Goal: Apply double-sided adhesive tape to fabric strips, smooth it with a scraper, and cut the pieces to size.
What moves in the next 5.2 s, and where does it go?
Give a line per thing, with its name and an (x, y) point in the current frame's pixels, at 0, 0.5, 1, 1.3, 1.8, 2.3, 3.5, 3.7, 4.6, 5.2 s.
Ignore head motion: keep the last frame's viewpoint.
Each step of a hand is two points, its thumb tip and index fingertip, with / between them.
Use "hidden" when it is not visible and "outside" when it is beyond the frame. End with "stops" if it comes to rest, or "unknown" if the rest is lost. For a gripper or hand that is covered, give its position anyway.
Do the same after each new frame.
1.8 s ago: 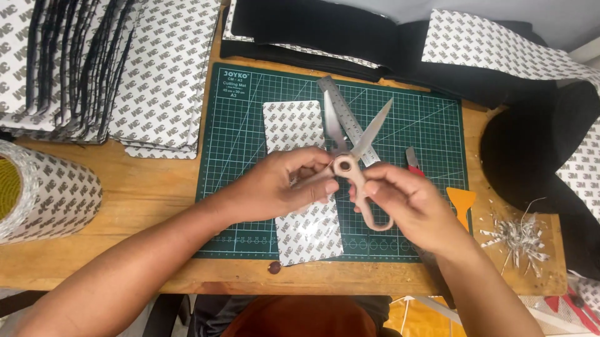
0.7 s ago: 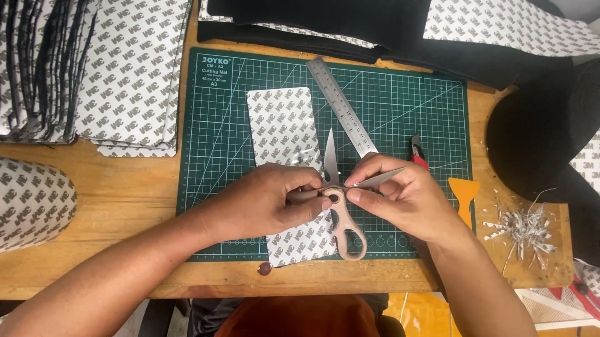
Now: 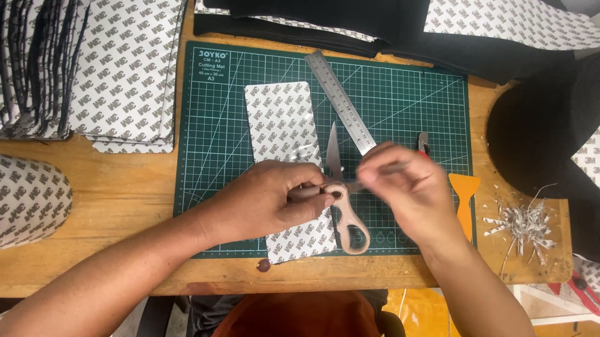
left hand: (321, 199)/(318, 200) (325, 202)/(304, 209) (326, 200)/(316, 204) (325, 201)/(311, 207) (326, 205)/(321, 207) (327, 210)/(320, 214) (326, 207)/(320, 214) (324, 204)/(321, 209) (330, 200)/(326, 207) (334, 212)/(314, 218)
right hand: (364, 177)/(359, 172) (490, 179)/(478, 184) (530, 204)/(526, 201) (535, 199)/(519, 191) (404, 210)/(398, 173) (339, 182)/(337, 171) (456, 148)/(448, 147) (492, 163)/(488, 184) (370, 214)/(368, 187) (360, 184)/(359, 187)

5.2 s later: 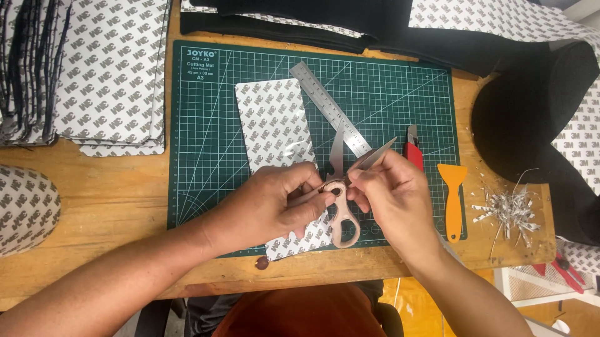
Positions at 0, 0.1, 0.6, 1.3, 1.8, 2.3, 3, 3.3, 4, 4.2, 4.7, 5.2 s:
beige-handled scissors: (337, 189) (336, 188) (336, 185) (334, 184) (329, 167) (339, 176) (446, 142) stops
fabric strip with 3M tape backing: (280, 161) (280, 161) (280, 161) (280, 161) (280, 161) (280, 161) (287, 167) (286, 166) (280, 192) (280, 222) (324, 130) (336, 90)
left hand: (331, 202)/(311, 209) (328, 200)/(312, 207) (328, 196)/(315, 203) (327, 194)/(318, 202) (318, 178)/(317, 184) (325, 200)/(353, 171) (292, 173)/(291, 122) (290, 173)/(288, 129) (285, 149)/(284, 132) (287, 148)/(282, 134) (214, 64)/(226, 61) (229, 74)/(232, 56)
right hand: (354, 174)/(353, 177) (352, 172)/(351, 178) (350, 172)/(348, 178) (375, 145)/(357, 153) (334, 206)/(324, 182) (309, 237)/(324, 189) (435, 166)/(447, 143) (441, 160)/(475, 137) (283, 294)/(285, 256) (304, 286)/(295, 281) (420, 136)/(422, 111) (423, 107)/(430, 87)

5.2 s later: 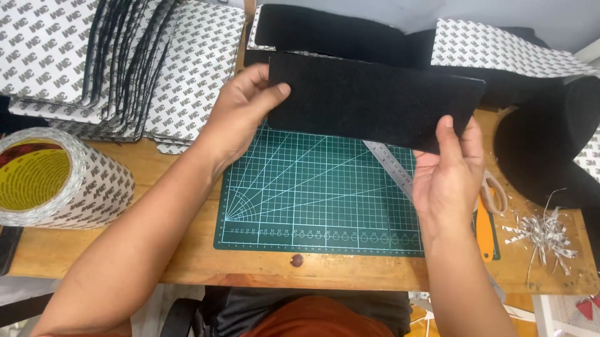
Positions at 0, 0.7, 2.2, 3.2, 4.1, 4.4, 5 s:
fabric strip with 3M tape backing: (373, 101) (360, 104) (299, 109) (190, 74) (193, 80) stops
plain black fabric strip: (336, 34) (336, 34) (336, 34) (336, 34) (336, 34) (297, 37) (316, 22)
left hand: (286, 91)/(290, 78) (264, 64)/(285, 67) (267, 80)/(297, 97) (312, 161)/(305, 163) (330, 144)/(302, 155) (327, 143)/(302, 154) (325, 143)/(306, 153)
right hand: (445, 120)/(451, 104) (427, 130)/(436, 118) (351, 109)/(345, 99) (217, 80)/(229, 73) (326, 66)/(333, 32) (331, 50)/(323, 43) (372, 7)/(368, 1)

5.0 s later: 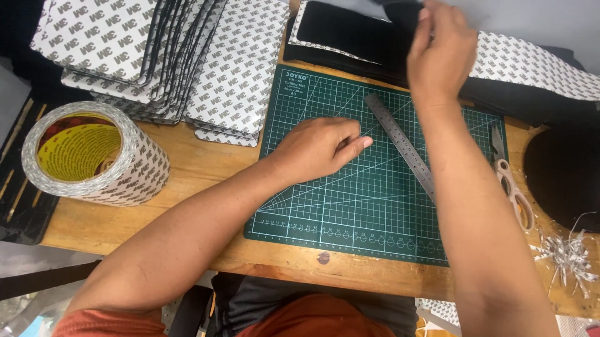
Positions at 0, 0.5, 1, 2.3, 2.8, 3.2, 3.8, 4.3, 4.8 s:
plain black fabric strip: (394, 21) (465, 54) (367, 116) (366, 119) (369, 119) (371, 124) (359, 107) (363, 123) (370, 152)
red utility knife: (473, 192) (473, 192) (473, 192) (519, 166) (515, 154) (532, 158) stops
steel ruler: (424, 178) (424, 178) (424, 178) (424, 178) (424, 178) (424, 178) (429, 182) (428, 181) (410, 125)
left hand: (367, 144)/(346, 152) (365, 126)/(362, 109) (348, 94)/(341, 94) (346, 94)/(347, 88) (348, 97)/(346, 96) (351, 102)/(356, 104) (331, 87)/(333, 71) (337, 103)/(340, 83) (345, 133)/(351, 123)
right hand: (429, 11)/(423, 5) outside/(538, 25) (453, 171)/(470, 140) (517, 202)/(514, 180) (499, 200)/(497, 177) (487, 187)/(502, 168) (451, 209)/(462, 206) (453, 208)/(456, 178) (441, 129)/(416, 116)

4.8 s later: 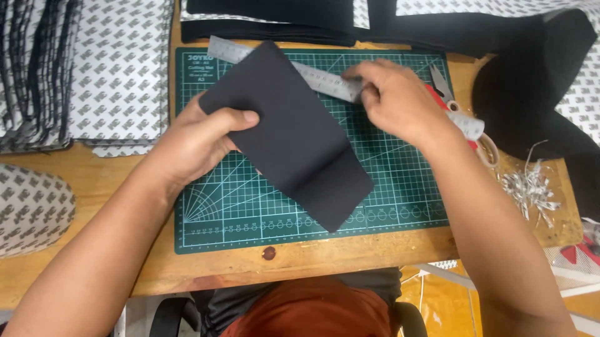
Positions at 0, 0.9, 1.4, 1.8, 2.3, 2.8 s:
plain black fabric strip: (289, 133) (311, 159) (306, 165) (306, 170) stops
steel ruler: (345, 87) (344, 70) stops
left hand: (254, 118)/(262, 104) (260, 136)/(222, 147) (241, 142)/(201, 144) (260, 158)/(257, 139) (263, 142)/(250, 138) (260, 126)/(246, 126)
right hand: (371, 87)/(344, 78) (340, 150)/(324, 119) (343, 149)/(341, 123) (347, 146)/(352, 138) (380, 85)/(375, 83) (340, 24)/outside

